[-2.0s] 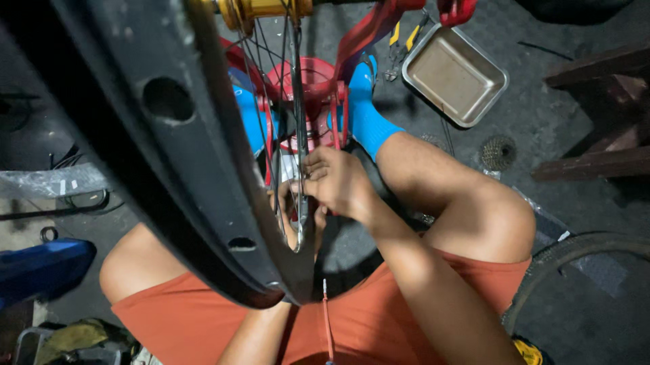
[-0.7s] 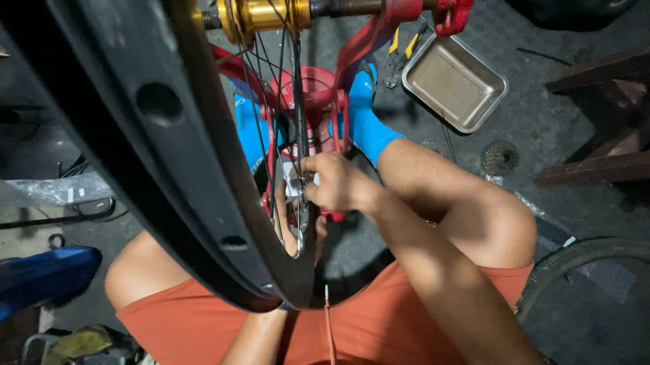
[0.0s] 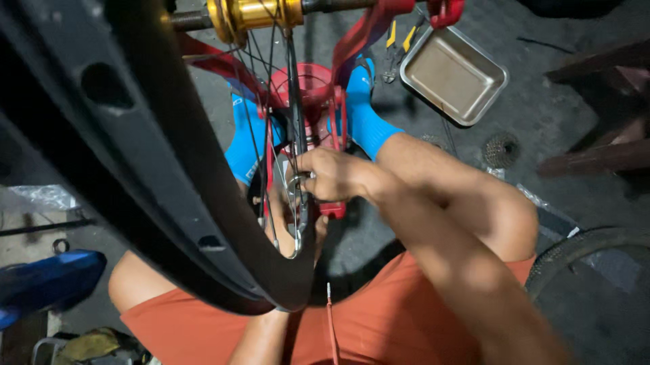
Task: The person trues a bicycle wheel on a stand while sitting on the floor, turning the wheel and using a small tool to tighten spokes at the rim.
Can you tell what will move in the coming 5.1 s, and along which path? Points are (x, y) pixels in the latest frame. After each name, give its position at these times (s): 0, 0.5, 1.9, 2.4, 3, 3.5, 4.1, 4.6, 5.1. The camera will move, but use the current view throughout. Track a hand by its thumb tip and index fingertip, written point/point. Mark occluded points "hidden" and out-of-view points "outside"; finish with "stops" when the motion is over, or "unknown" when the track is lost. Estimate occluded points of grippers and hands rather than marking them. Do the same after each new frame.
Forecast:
small metal spoke wrench: (296, 181) (300, 180) (304, 174) (300, 178) (310, 157) (308, 174) (301, 177) (299, 177) (308, 169)
left hand: (322, 215)/(288, 184) (328, 226)/(287, 190) (318, 217)/(298, 194) (317, 217)/(288, 184) (332, 227)/(286, 186) (324, 214)/(290, 182) (321, 217)/(278, 180) (324, 217)/(286, 180) (321, 215)/(292, 190)
right hand: (304, 188)/(288, 182) (306, 192)/(297, 173) (306, 175)/(300, 169) (310, 180)/(297, 173) (307, 169)/(304, 151) (308, 189)/(306, 166) (305, 184)/(289, 178) (304, 182)/(292, 177) (308, 179)/(302, 167)

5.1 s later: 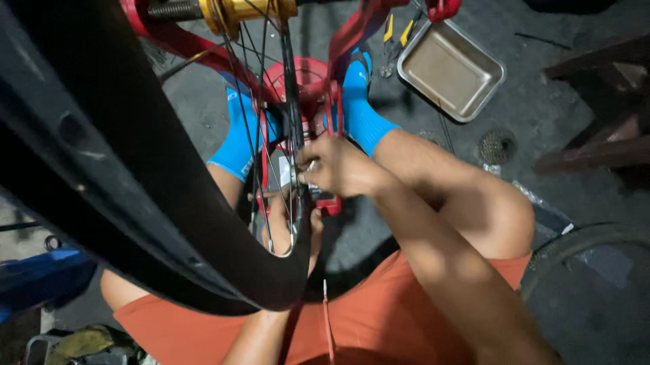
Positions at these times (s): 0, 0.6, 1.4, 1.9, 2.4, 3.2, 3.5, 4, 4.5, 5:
small metal spoke wrench: (304, 167) (299, 173) (320, 157) (303, 175) (293, 179) (302, 172) (298, 170) (301, 168) (298, 172) (295, 177)
left hand: (317, 214)/(288, 189) (302, 216)/(283, 187) (327, 221)/(296, 181) (317, 218)/(284, 181) (312, 215)/(284, 176) (315, 215)/(277, 185) (314, 214)/(300, 188) (316, 216)/(293, 185) (316, 215)/(281, 176) (319, 216)/(283, 177)
right hand: (303, 178)/(297, 165) (313, 178)/(303, 170) (312, 164)/(325, 162) (305, 185)/(302, 167) (299, 180)/(291, 168) (306, 184)/(303, 167) (305, 170)/(289, 158) (304, 165)/(292, 160) (304, 177)/(297, 167) (299, 181)/(295, 175)

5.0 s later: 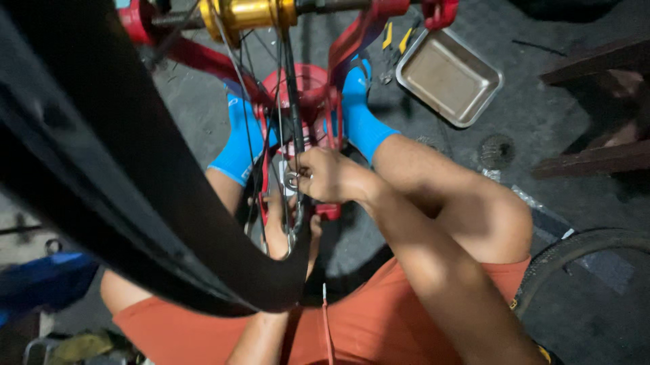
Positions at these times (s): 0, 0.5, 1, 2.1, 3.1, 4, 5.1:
black bicycle wheel with gold hub: (152, 157) (149, 153) (151, 154) (159, 160) (156, 152) (163, 157) (178, 162)
small metal spoke wrench: (292, 178) (300, 175) (305, 163) (298, 176) (292, 170) (301, 174) (301, 171)
left hand: (317, 217)/(280, 178) (314, 214)/(293, 180) (309, 219)/(288, 184) (309, 219)/(272, 185) (321, 226)/(290, 197) (316, 216)/(281, 186) (312, 218)/(290, 188)
right hand: (297, 183)/(292, 176) (303, 186)/(297, 171) (307, 168)/(302, 162) (298, 186)/(303, 177) (293, 173)/(280, 175) (301, 185)/(298, 166) (311, 171)/(301, 171)

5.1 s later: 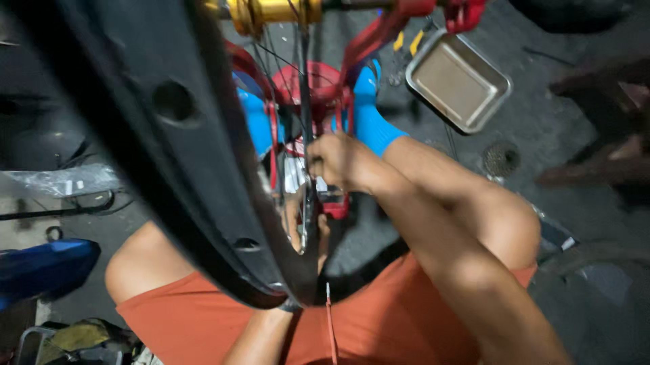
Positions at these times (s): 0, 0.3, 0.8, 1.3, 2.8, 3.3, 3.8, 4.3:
black bicycle wheel with gold hub: (193, 152) (184, 153) (178, 155) (178, 153) (179, 149) stops
left hand: (324, 214)/(303, 183) (322, 214)/(281, 181) (320, 218)/(295, 189) (330, 225)/(308, 196) (323, 213)/(301, 184) (322, 209)/(299, 183) (312, 216)/(284, 177) (327, 223)/(297, 190)
right hand: (321, 168)/(312, 168) (310, 188)/(310, 170) (314, 173)/(296, 173) (312, 163)/(320, 156) (307, 176)/(306, 169) (313, 176)/(309, 175) (318, 179)/(305, 170) (301, 167)/(291, 166)

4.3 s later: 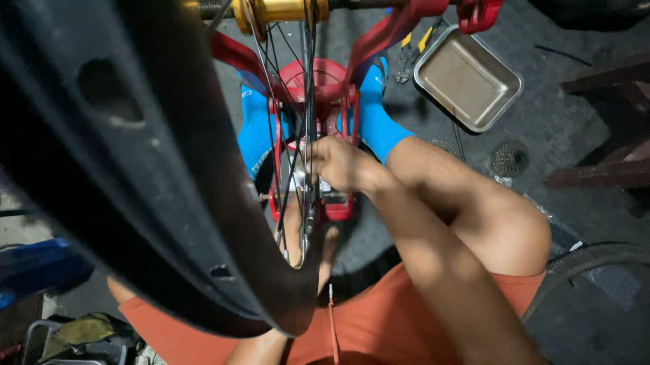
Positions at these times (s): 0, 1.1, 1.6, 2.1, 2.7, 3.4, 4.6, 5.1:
black bicycle wheel with gold hub: (183, 152) (193, 157) (202, 159) (206, 156) (225, 156) (218, 154) (224, 161) (231, 160)
small metal spoke wrench: (309, 164) (322, 169) (315, 177) (314, 181) (306, 187) (306, 174) (313, 178) (315, 181)
left hand: (330, 231)/(300, 198) (333, 223)/(301, 183) (329, 217)/(306, 190) (328, 221)/(305, 190) (329, 217)/(305, 186) (331, 233)/(304, 202) (324, 219)/(306, 197) (323, 219)/(309, 193)
right hand: (305, 170)/(295, 170) (320, 180)/(321, 161) (309, 188)/(322, 172) (307, 190)/(311, 173) (318, 193)/(300, 182) (306, 177)/(292, 178) (308, 186)/(300, 178) (309, 188)/(299, 180)

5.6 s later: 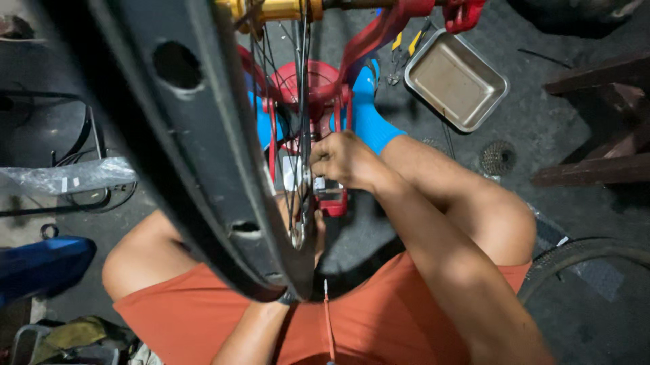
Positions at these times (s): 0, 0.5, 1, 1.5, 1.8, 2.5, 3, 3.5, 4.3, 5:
black bicycle wheel with gold hub: (208, 152) (219, 154) (235, 150) (218, 148) (211, 148) (204, 144) (202, 152) (217, 155) (248, 156) (213, 150)
small metal spoke wrench: (314, 162) (308, 176) (312, 179) (310, 169) (313, 162) (309, 180) (309, 163) (323, 173) (317, 171) (312, 169)
left hand: (320, 220)/(307, 194) (317, 214)/(300, 191) (320, 216)/(304, 192) (318, 217)/(301, 193) (318, 218)/(302, 193) (314, 221)/(298, 194) (322, 234)/(306, 208) (316, 218)/(299, 189) (318, 215)/(301, 186) (317, 226)/(300, 196)
right hand: (316, 171)/(312, 168) (304, 186)/(288, 179) (309, 170)/(311, 182) (317, 174)/(311, 172) (317, 168)/(313, 164) (320, 181)/(314, 171) (312, 167)/(301, 165) (323, 180)/(327, 162) (303, 186)/(299, 175) (314, 177)/(315, 173)

